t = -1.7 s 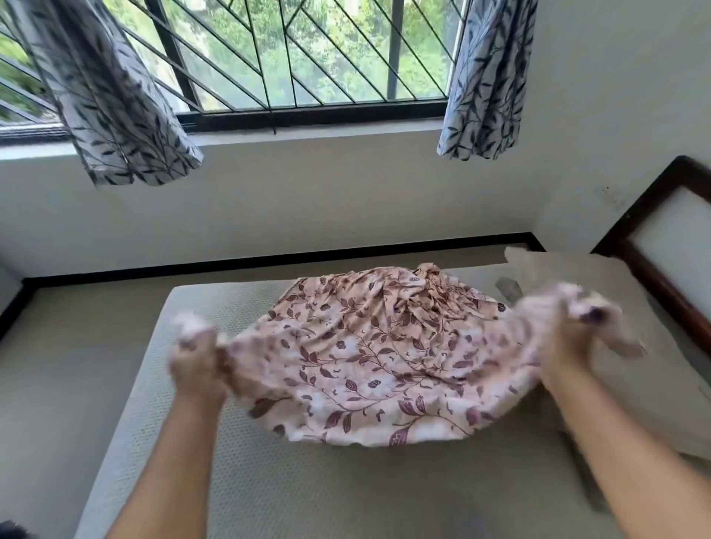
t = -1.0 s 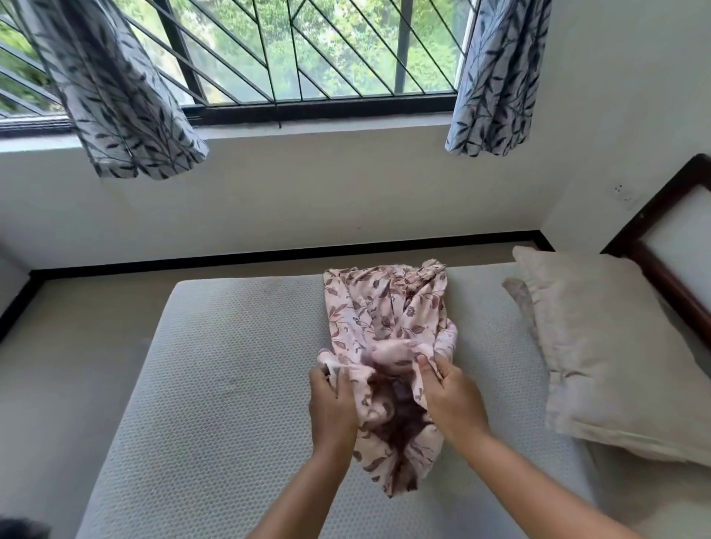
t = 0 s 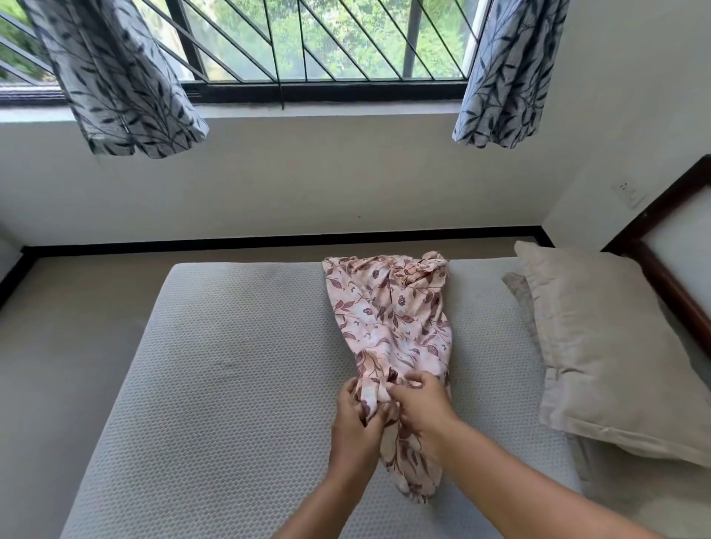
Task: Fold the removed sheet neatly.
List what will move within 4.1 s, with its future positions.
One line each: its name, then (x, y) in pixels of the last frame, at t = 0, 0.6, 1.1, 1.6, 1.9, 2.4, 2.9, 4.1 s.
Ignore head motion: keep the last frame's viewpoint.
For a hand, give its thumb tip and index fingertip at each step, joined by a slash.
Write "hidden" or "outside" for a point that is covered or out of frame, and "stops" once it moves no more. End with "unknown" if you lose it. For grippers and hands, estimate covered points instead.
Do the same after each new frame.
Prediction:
pink floral sheet: (394, 356) (393, 365) (392, 367) (392, 365) (391, 367) (382, 365) (380, 366) (446, 370)
left hand: (390, 406)/(367, 378) (387, 423)/(368, 391) (383, 421)/(362, 393) (383, 422)/(361, 395) (361, 409)/(360, 408) (360, 403)/(365, 419) (355, 396)/(355, 405) (342, 357)/(352, 349)
right hand: (379, 386)/(396, 378) (394, 369)/(400, 370) (417, 366)/(408, 369) (386, 390)/(392, 416) (394, 393)/(403, 374) (362, 400)/(363, 375) (362, 415)/(358, 378) (529, 405)/(519, 404)

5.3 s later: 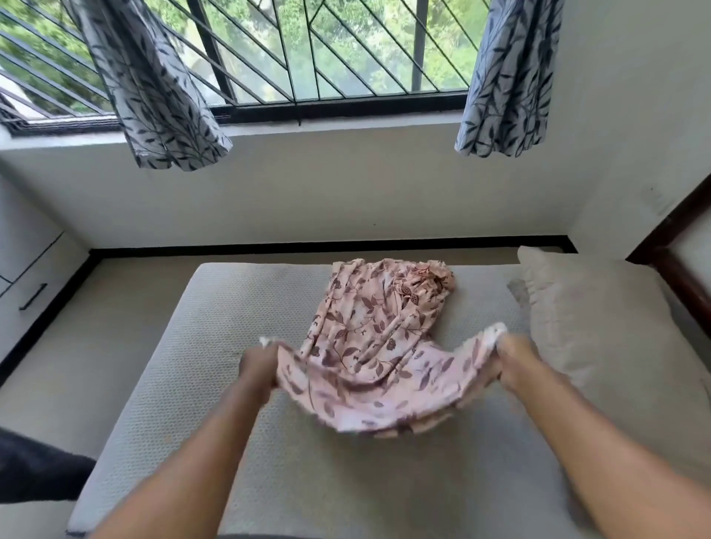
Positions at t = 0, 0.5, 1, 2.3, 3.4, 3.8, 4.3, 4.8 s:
pink floral sheet: (380, 353) (354, 255) (344, 396) (348, 456) (357, 498) (348, 388) (357, 334) (360, 349)
left hand: (282, 343)/(283, 360) (247, 359)/(244, 373) (251, 391)/(242, 408) outside (61, 479)/(152, 455) (198, 368)/(208, 371) (281, 265)/(288, 266) (301, 407)/(291, 435)
right hand: (487, 333)/(478, 343) (440, 419)/(440, 417) (427, 419)/(425, 427) (538, 526)/(520, 502) outside/(618, 438) (514, 373)/(503, 360) (421, 244)/(440, 234) (412, 404)/(420, 409)

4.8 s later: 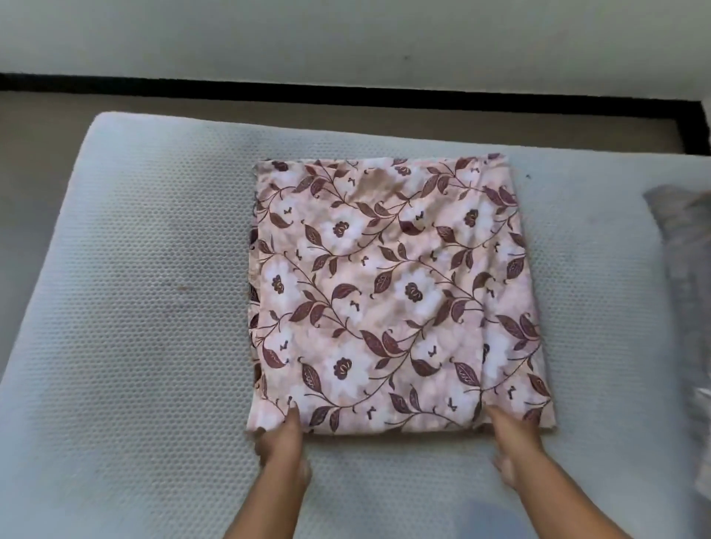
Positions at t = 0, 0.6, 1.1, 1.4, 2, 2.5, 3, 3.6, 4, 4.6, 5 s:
pink floral sheet: (394, 298) (444, 235) (429, 323) (423, 360) (415, 412) (414, 397) (419, 395) (441, 322) (394, 400) (400, 398) (403, 395)
left hand: (298, 396)/(284, 429) (191, 239)/(204, 232) unknown
right hand: (481, 402)/(489, 403) outside unknown

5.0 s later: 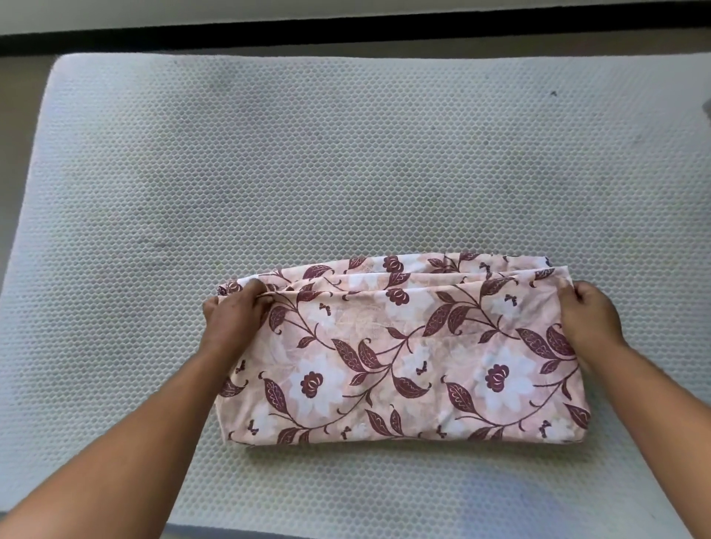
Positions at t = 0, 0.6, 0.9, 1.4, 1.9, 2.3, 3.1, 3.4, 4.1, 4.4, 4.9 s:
pink floral sheet: (400, 353) (398, 338) (389, 339) (386, 338) (391, 336) (400, 343) (279, 343) (275, 344) (286, 346) (292, 348) (206, 499)
left hand: (263, 293)/(265, 294) (252, 261)/(254, 252) (371, 329)/(372, 303) (240, 301)/(210, 284) (409, 375)/(385, 339) (276, 323)/(251, 300) (204, 359)/(204, 348) (278, 370)/(276, 337) (253, 369)/(213, 358) (255, 371)/(226, 364) outside/(127, 512)
right hand: (561, 279)/(559, 306) (558, 245)/(572, 244) (389, 331)/(393, 299) (526, 301)/(558, 283) (527, 384)/(538, 390) (532, 377)/(551, 348) (279, 398)/(291, 348) (281, 402)/(293, 352) (315, 376)/(346, 329) (323, 359)/(350, 338) (260, 487)/(271, 443)

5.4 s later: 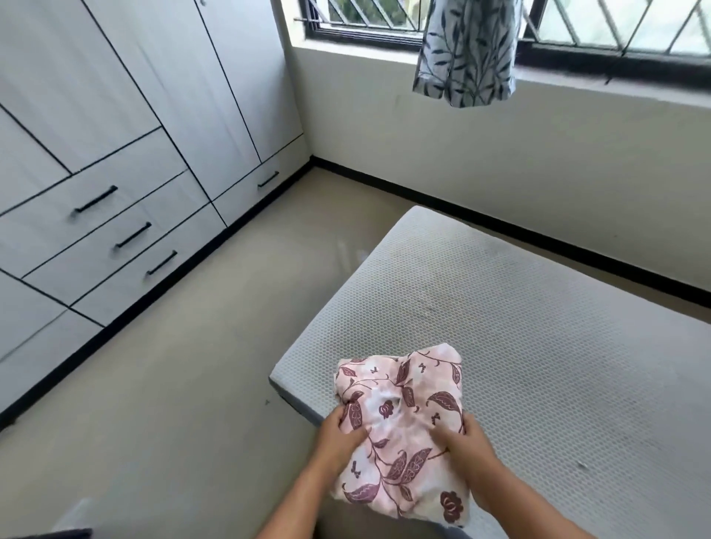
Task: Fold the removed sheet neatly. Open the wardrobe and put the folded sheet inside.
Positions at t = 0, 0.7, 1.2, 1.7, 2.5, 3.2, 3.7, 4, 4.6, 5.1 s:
pink floral sheet: (400, 433) (297, 366) (332, 308) (376, 281) (370, 254) hidden hidden hidden hidden hidden
grey wardrobe door without lock: (178, 83) (178, 83) (178, 83) (178, 83) (178, 83) (178, 83) (178, 83) (178, 83) outside outside
grey wardrobe door with lock: (253, 72) (253, 72) (253, 72) (253, 72) (253, 72) (253, 72) (253, 72) (253, 72) outside outside
left hand: (372, 430)/(359, 409) (267, 360)/(273, 342) (313, 284)/(323, 278) (375, 256)/(387, 257) (356, 238)/(373, 228) (280, 69)/(271, 49) outside outside outside outside
right hand: (435, 435)/(442, 421) (328, 371)/(335, 361) (347, 326)/(353, 325) (367, 304)/(368, 302) (350, 250)/(370, 265) (264, 54)/(292, 55) outside outside outside outside

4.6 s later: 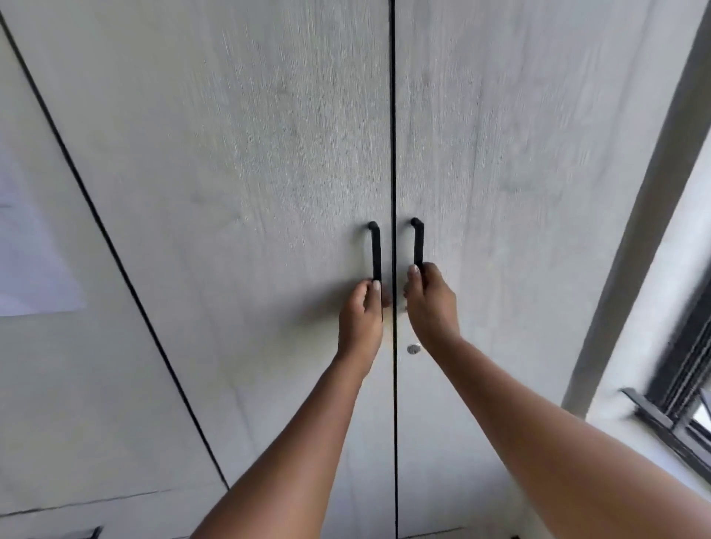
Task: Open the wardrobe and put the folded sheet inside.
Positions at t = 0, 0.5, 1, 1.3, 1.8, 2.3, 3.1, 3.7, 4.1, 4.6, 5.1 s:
grey wardrobe door without lock: (256, 250) (260, 289) (132, 407) (17, 406) outside stops
grey wardrobe door with lock: (517, 250) (531, 271) (618, 330) outside outside outside hidden hidden hidden hidden hidden
folded grey sheet: hidden hidden (297, 287) (297, 287) (297, 287) (297, 287) (295, 277) (301, 284) (304, 319) outside hidden
left hand: (376, 283)/(386, 297) (414, 354)/(391, 357) outside outside outside/(307, 485) (423, 415)/(380, 367) (273, 277)/(243, 295) (273, 274)/(264, 277) (277, 321)/(266, 316) outside unknown
right hand: (415, 268)/(409, 283) (436, 319)/(454, 324) (651, 438)/(703, 401) outside (574, 468)/(592, 386) (431, 397)/(432, 343) (326, 269)/(349, 275) (324, 273)/(329, 267) (329, 310)/(324, 298) outside unknown

